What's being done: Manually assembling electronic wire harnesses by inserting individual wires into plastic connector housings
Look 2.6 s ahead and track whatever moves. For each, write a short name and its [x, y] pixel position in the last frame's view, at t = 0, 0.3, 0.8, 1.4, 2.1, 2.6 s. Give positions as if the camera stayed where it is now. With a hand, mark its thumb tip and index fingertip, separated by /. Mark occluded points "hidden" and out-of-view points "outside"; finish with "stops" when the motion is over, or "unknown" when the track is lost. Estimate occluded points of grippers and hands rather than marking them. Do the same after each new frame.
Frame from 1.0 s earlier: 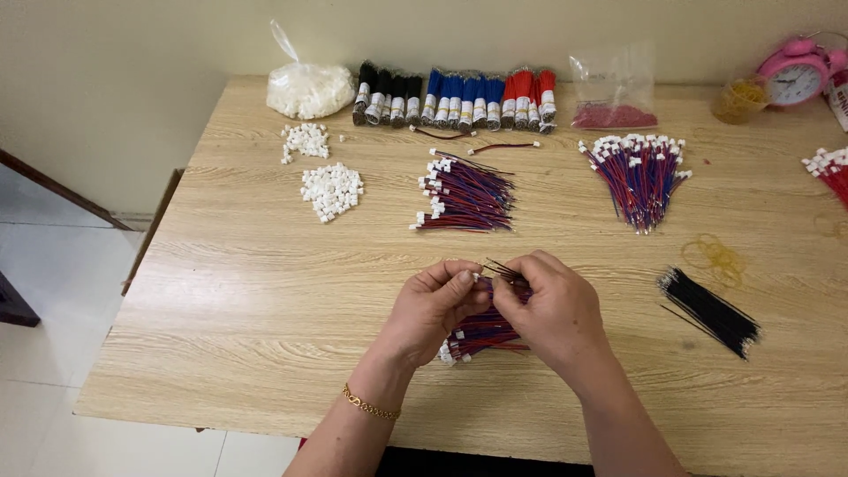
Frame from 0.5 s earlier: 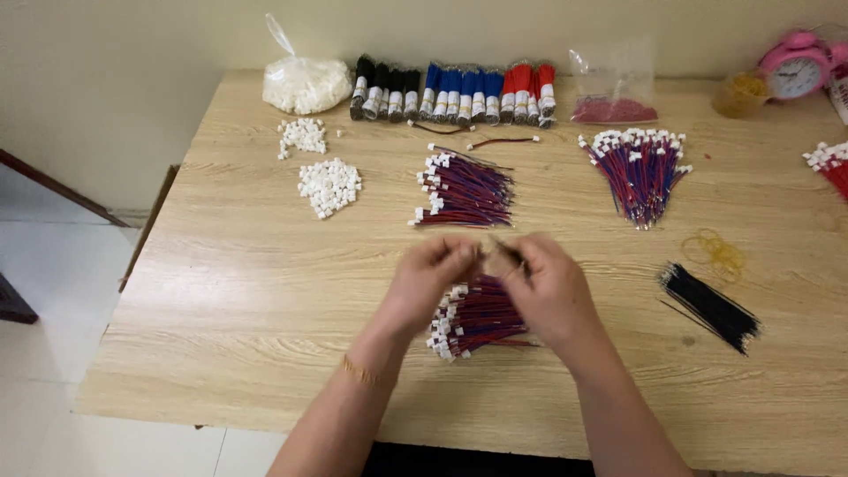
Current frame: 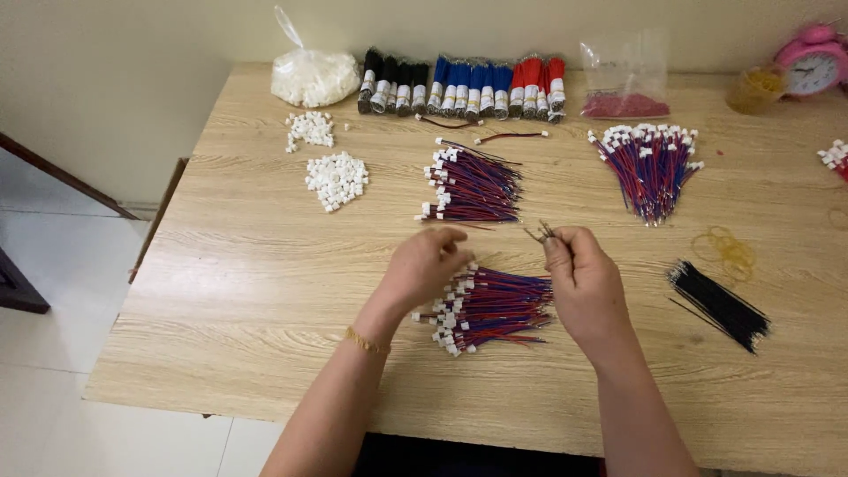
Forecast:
small bunch of black wires: [550, 240] [544, 264] [523, 266] [527, 270] [574, 242] [549, 255]
red and blue wire harness with white connector: hidden hidden [488, 267] [492, 266] [477, 226] hidden
left hand: [473, 257]/[469, 243] [457, 282]/[457, 272] [463, 264]/[473, 250] [468, 262]/[476, 248] [444, 224]/[449, 209] [466, 273]/[461, 274]
right hand: [552, 241]/[550, 245] [519, 262]/[520, 258] [503, 264]/[506, 259] [502, 268]/[502, 272] [569, 235]/[553, 231] [532, 252]/[527, 255]

